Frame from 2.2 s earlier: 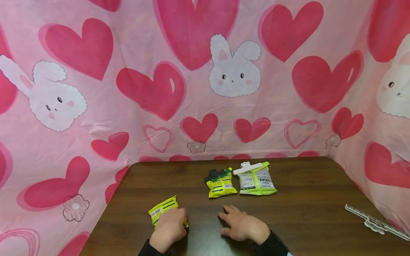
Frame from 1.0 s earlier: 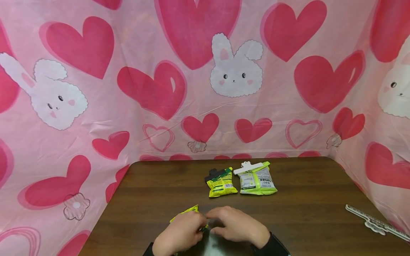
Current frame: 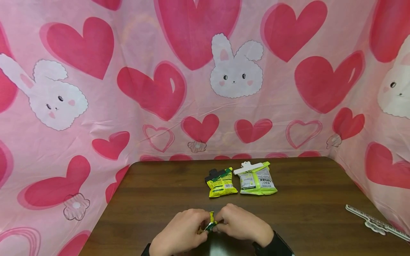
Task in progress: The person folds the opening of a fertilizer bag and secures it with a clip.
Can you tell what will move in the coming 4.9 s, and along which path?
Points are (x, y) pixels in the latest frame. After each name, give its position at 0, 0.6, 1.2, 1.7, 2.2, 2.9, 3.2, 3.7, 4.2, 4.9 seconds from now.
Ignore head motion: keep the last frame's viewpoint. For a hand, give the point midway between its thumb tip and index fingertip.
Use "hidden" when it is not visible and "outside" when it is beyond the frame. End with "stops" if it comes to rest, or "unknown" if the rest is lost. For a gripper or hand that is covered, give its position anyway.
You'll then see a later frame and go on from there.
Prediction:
yellow-green fertilizer bag: (209, 224) (209, 222) (210, 220) (211, 221) (214, 221) (218, 222) (217, 221) (218, 220) (217, 222) (216, 224)
left hand: (205, 235) (201, 234) (204, 223) (205, 220) (208, 221) (211, 218) (213, 217) (212, 213) (212, 213) (214, 221)
right hand: (213, 235) (215, 228) (218, 223) (219, 221) (223, 218) (227, 214) (227, 212) (222, 206) (218, 216) (218, 223)

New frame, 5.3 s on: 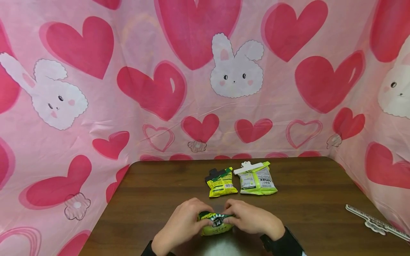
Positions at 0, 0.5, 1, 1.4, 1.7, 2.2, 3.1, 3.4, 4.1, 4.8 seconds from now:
right hand: (219, 224) (218, 222) (226, 220) (227, 222) (225, 222) (223, 223) (217, 221) (217, 220) (220, 219) (223, 219)

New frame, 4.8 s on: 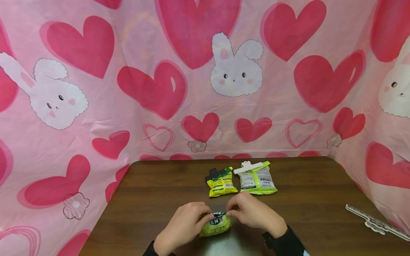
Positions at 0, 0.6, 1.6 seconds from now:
right hand: (223, 218) (224, 219) (270, 200)

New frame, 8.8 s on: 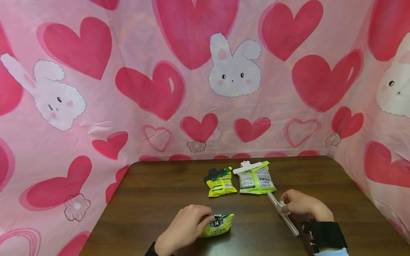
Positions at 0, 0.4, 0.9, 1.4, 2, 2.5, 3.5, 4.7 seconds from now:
long white bag clip: (283, 213) (276, 212) (267, 212) (256, 214) (249, 212) (244, 213) (239, 214) (234, 214)

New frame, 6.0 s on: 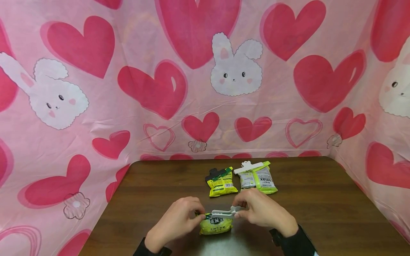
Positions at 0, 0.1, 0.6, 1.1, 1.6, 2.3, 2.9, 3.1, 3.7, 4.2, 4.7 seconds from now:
long white bag clip: (234, 213) (234, 213) (230, 215) (229, 213) (228, 213) (227, 214) (226, 212) (227, 213) (227, 215) (226, 232) (218, 241)
left hand: (203, 220) (203, 220) (204, 220) (202, 220) (200, 220) (201, 218) (208, 217) (211, 220) (211, 225) (208, 233) (200, 224)
right hand: (231, 217) (230, 217) (227, 219) (225, 217) (225, 218) (224, 218) (223, 216) (224, 216) (222, 220) (220, 217) (223, 225)

